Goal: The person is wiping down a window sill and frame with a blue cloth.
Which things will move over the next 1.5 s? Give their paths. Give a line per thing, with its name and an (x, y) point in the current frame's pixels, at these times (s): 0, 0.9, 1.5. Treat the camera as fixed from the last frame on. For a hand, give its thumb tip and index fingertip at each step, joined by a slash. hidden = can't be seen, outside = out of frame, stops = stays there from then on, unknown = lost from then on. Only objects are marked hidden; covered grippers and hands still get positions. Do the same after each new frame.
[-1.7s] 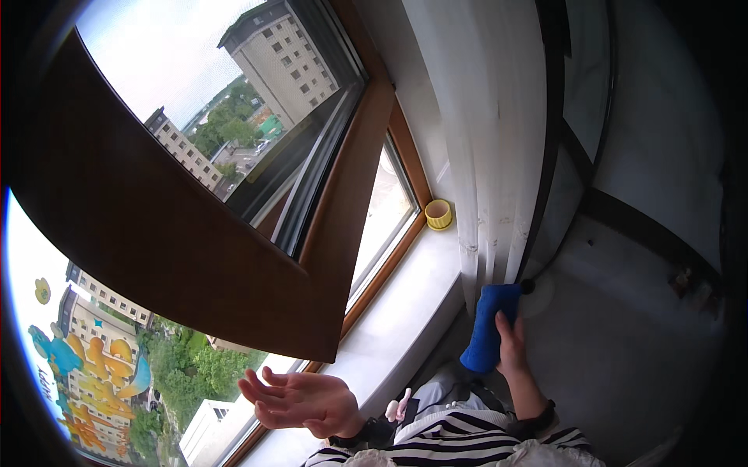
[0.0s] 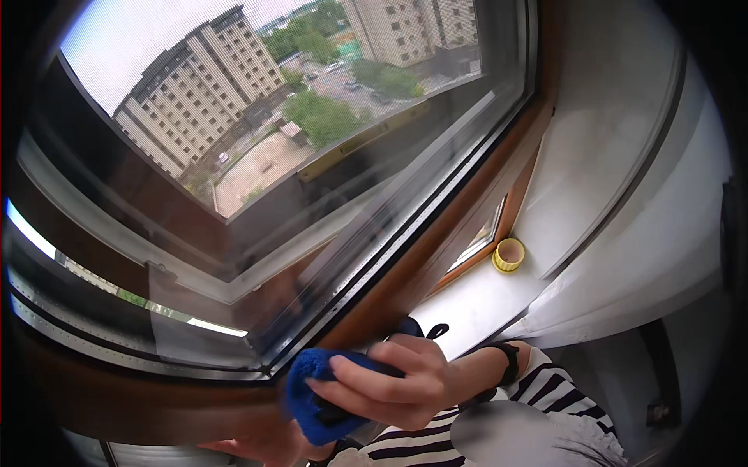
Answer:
blue cloth: (331, 391) (504, 163) (473, 230)
left hand: outside/(203, 441) outside/(199, 444) outside/(209, 458)
right hand: (338, 401)/(319, 388) (505, 172)/(519, 146) (480, 236)/(491, 204)

